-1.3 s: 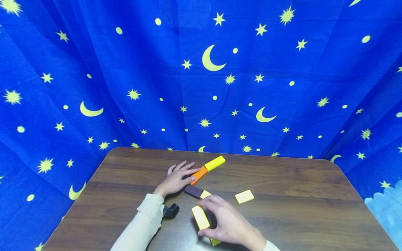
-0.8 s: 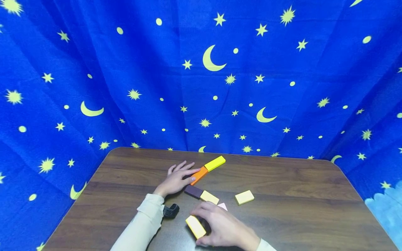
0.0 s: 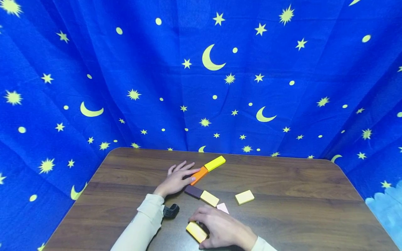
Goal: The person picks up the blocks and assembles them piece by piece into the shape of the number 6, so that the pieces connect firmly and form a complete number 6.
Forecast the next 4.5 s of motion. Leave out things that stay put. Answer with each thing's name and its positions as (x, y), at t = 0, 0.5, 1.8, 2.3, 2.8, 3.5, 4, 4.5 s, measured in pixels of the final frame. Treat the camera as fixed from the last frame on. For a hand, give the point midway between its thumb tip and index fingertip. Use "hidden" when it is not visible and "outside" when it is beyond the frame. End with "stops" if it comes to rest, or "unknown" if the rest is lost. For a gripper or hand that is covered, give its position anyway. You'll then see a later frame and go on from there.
right hand: (192, 235) (193, 236) (206, 206) (226, 191) (240, 184) (245, 187) (242, 192) (242, 197)

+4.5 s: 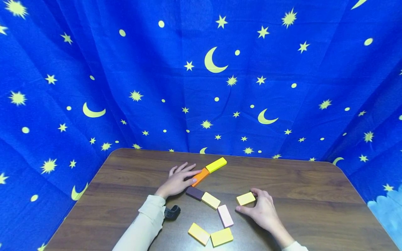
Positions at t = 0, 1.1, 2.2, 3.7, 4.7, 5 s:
pale yellow rectangular block: (246, 199) (246, 198) (233, 192) (197, 197) (190, 206) (190, 206)
right hand: (243, 200) (244, 199) (230, 192) (194, 198) (187, 207) (186, 208)

